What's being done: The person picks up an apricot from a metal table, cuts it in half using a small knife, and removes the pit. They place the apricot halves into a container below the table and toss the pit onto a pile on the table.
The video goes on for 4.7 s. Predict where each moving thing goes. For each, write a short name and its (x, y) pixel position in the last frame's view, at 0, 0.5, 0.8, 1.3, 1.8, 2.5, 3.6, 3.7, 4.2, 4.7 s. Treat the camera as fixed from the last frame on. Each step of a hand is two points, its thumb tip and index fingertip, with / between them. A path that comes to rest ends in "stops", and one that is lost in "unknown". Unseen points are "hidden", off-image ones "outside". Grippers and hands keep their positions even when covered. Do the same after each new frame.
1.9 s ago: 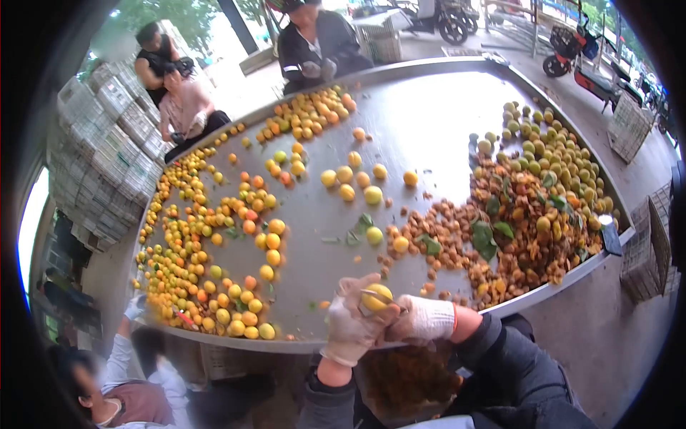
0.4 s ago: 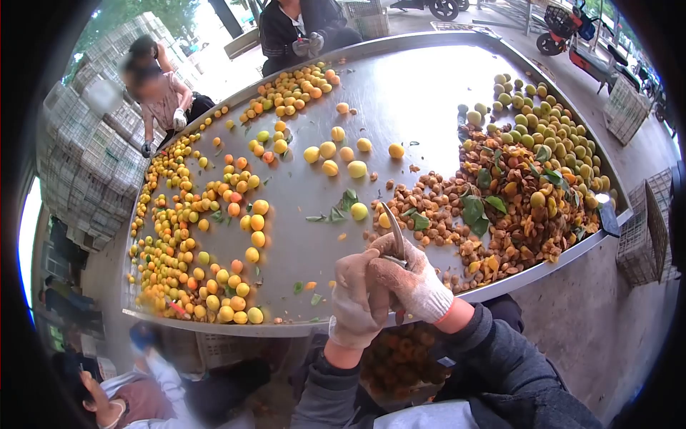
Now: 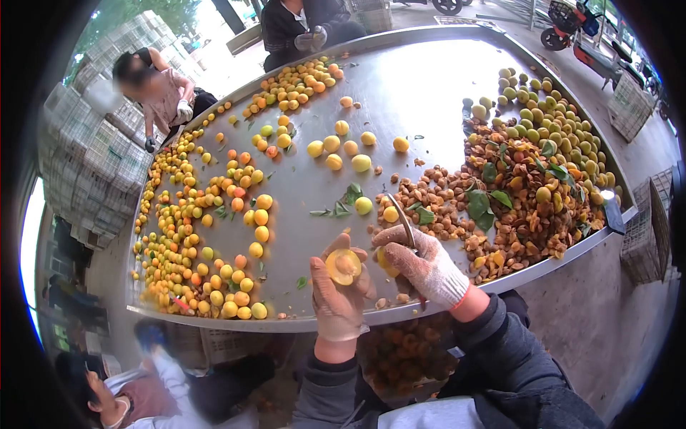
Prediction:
small curved knife with red handle: (411, 242) (468, 231) (465, 254) (442, 225) (435, 232) (434, 236) (431, 237) (431, 238) (436, 231) (366, 278)
yellow apricot: (344, 266) (381, 285) (392, 286) (382, 289) (381, 292) (386, 291) (389, 289) (391, 294) (394, 288) hidden
left hand: (312, 259)/(342, 239) (362, 258)/(391, 264) (382, 262)/(403, 271) (368, 259)/(394, 252) (368, 261)/(396, 255) (376, 263)/(395, 252) (376, 265)/(399, 269) (380, 269)/(399, 277) (380, 268)/(402, 263) (338, 261)/(344, 240)
right hand: (386, 253)/(379, 244) (447, 218)/(443, 200) (430, 244)/(430, 226) (430, 203)/(431, 188) (424, 208)/(423, 192) (426, 214)/(426, 197) (418, 219)/(418, 205) (418, 220)/(417, 207) (432, 204)/(429, 189) (357, 285)/(352, 268)

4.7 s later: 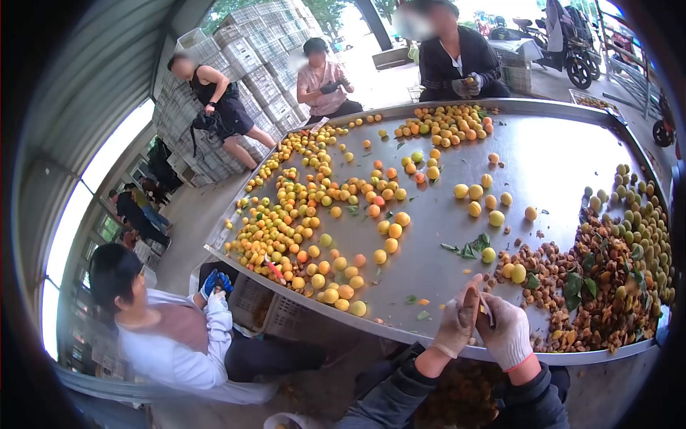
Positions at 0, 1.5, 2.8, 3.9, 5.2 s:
small curved knife with red handle: (487, 311) (466, 324) (538, 290) (595, 280) (552, 283)
yellow apricot: hidden hidden (466, 308) (516, 301) hidden
left hand: (474, 290)/(475, 276) (472, 290)/(478, 289) (469, 290)/(474, 282) (525, 277)/(527, 270) (348, 292)/(336, 286)
right hand: (478, 314)/(480, 299) (467, 335)/(469, 321) (531, 277)/(532, 276) (584, 269)/(582, 263) (535, 281)/(532, 273)

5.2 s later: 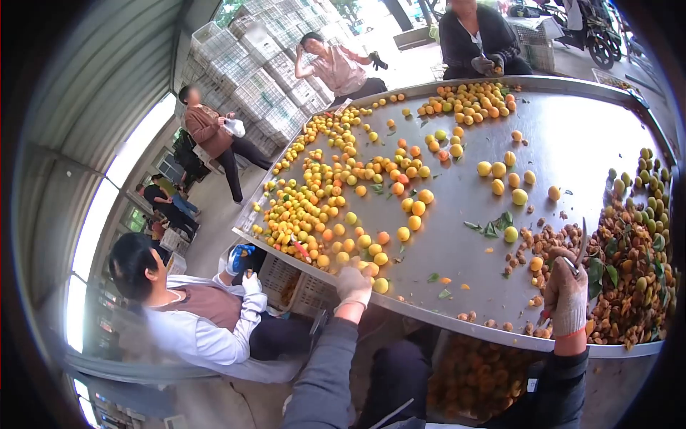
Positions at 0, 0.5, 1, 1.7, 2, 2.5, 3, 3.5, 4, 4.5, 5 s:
small curved knife with red handle: (572, 266) (532, 286) (509, 293) (510, 296) (510, 290) (503, 297) (507, 293) (509, 293) (507, 295) (504, 297) (497, 293)
pale yellow apricot: hidden (495, 257) (503, 264) (508, 275) (511, 280) (507, 287) (507, 284) (507, 280) (510, 280) (510, 282) (503, 279)
left hand: (371, 269)/(359, 263) (492, 264)/(497, 243) (495, 263)/(503, 254) (518, 286)/(508, 261) (523, 298)/(513, 264) (521, 306)/(513, 269) (518, 301)/(508, 264) (520, 298)/(508, 265) (523, 295)/(511, 266) (522, 299)/(511, 265) (507, 290)/(502, 264)
right hand: (555, 263)/(552, 254) (519, 291)/(517, 282) (502, 295)/(498, 286) (500, 296)/(498, 290) (492, 304)/(490, 296) (485, 311)/(487, 300) (489, 302)/(491, 293) (493, 301)/(494, 289) (498, 296)/(499, 285) (496, 302)/(495, 290) (484, 315)/(481, 315)

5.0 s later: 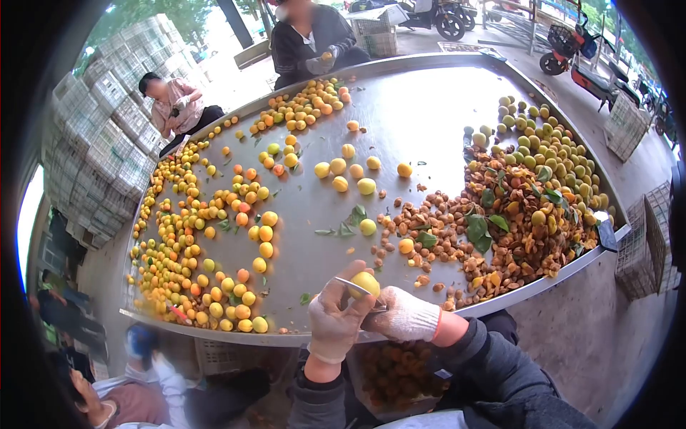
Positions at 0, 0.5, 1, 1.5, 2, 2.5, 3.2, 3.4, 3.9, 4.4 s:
small curved knife with red handle: (367, 298) (384, 297) (370, 297) (369, 298) (389, 269) (420, 260) (447, 245) (455, 253) (443, 274) (432, 290)
pale yellow apricot: (364, 285) (332, 273) (336, 276) (340, 281) (372, 278) (357, 275) (371, 297) (382, 299) (398, 299) hidden
left hand: (374, 294)/(359, 269) (316, 273)/(326, 253) (326, 283)/(331, 259) (353, 291)/(339, 263) (378, 294)/(364, 262) (341, 281)/(354, 258) (357, 282)/(379, 278) (367, 280)/(389, 281) (385, 283)/(400, 283) (404, 291)/(402, 288)
right hand: (364, 325)/(361, 325) (373, 301)/(365, 300) (368, 305)/(360, 301) (363, 323)/(355, 318) (367, 280)/(370, 265) (411, 240)/(393, 257) (427, 233)/(421, 225) (432, 240)/(430, 229) (404, 268)/(402, 256) (396, 306)/(397, 272)

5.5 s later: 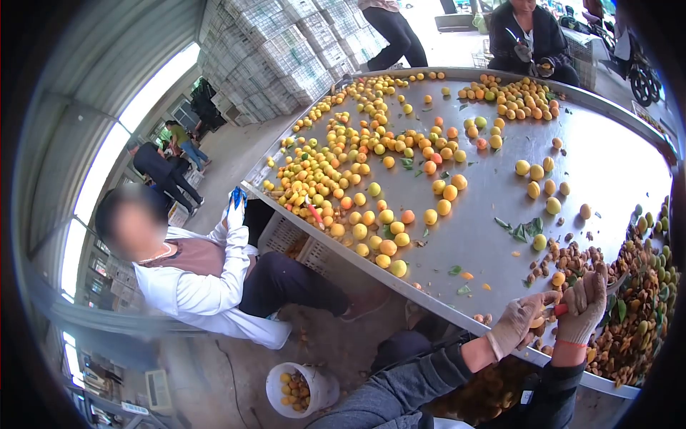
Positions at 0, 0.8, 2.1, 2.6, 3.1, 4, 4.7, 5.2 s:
small curved knife with red handle: (587, 298) (591, 300) (587, 289) (602, 290) (572, 290) (531, 308) (525, 307) (568, 296)
orange-yellow apricot: (388, 248) (388, 248) (388, 248) (417, 250) (459, 252) (531, 279) (529, 287) (519, 277)
left hand: (540, 294)/(553, 296) (540, 323)/(548, 300) (531, 304)/(539, 299) (409, 241)/(398, 238) (462, 265)/(459, 236) (545, 296)/(535, 260) (541, 301)/(534, 272) (526, 290)/(522, 252)
right hand: (597, 275)/(598, 261) (602, 272)/(602, 258) (572, 280)/(571, 277) (591, 274)/(587, 273) (555, 290)/(555, 279) (524, 310)/(523, 301) (514, 312)/(513, 307) (543, 300)/(543, 289)

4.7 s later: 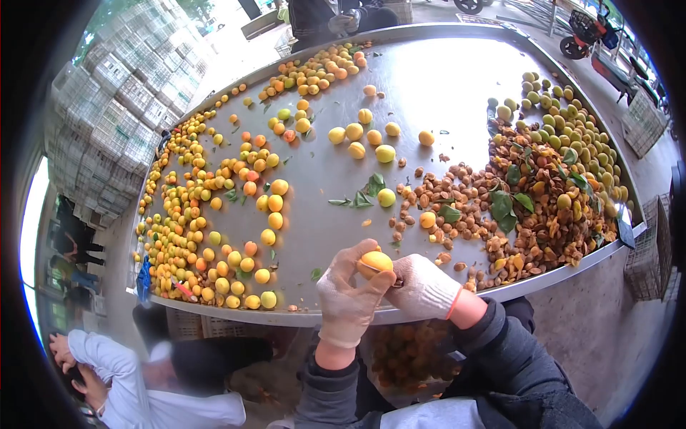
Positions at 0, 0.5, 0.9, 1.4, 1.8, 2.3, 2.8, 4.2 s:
small curved knife with red handle: (392, 280) (432, 245) (434, 244) (483, 221) (493, 243) (463, 229) (395, 255) (431, 241)
orange-yellow apricot: (375, 265) (360, 260) (374, 267) (387, 268) (411, 272) (411, 276) (374, 250) hidden
left hand: (396, 274)/(373, 246) (376, 268)/(347, 234) (376, 262)/(369, 240) (368, 251)/(387, 245) (397, 253)/(410, 253) (422, 266)/(418, 256) (362, 245)/(366, 229) (306, 280)/(298, 265)
right hand: (382, 292)/(379, 286) (402, 268)/(397, 255) (409, 262)/(401, 254) (454, 216)/(447, 205) (463, 226)/(462, 211) (460, 197)/(456, 186) (398, 260)/(400, 246) (412, 248)/(410, 237)

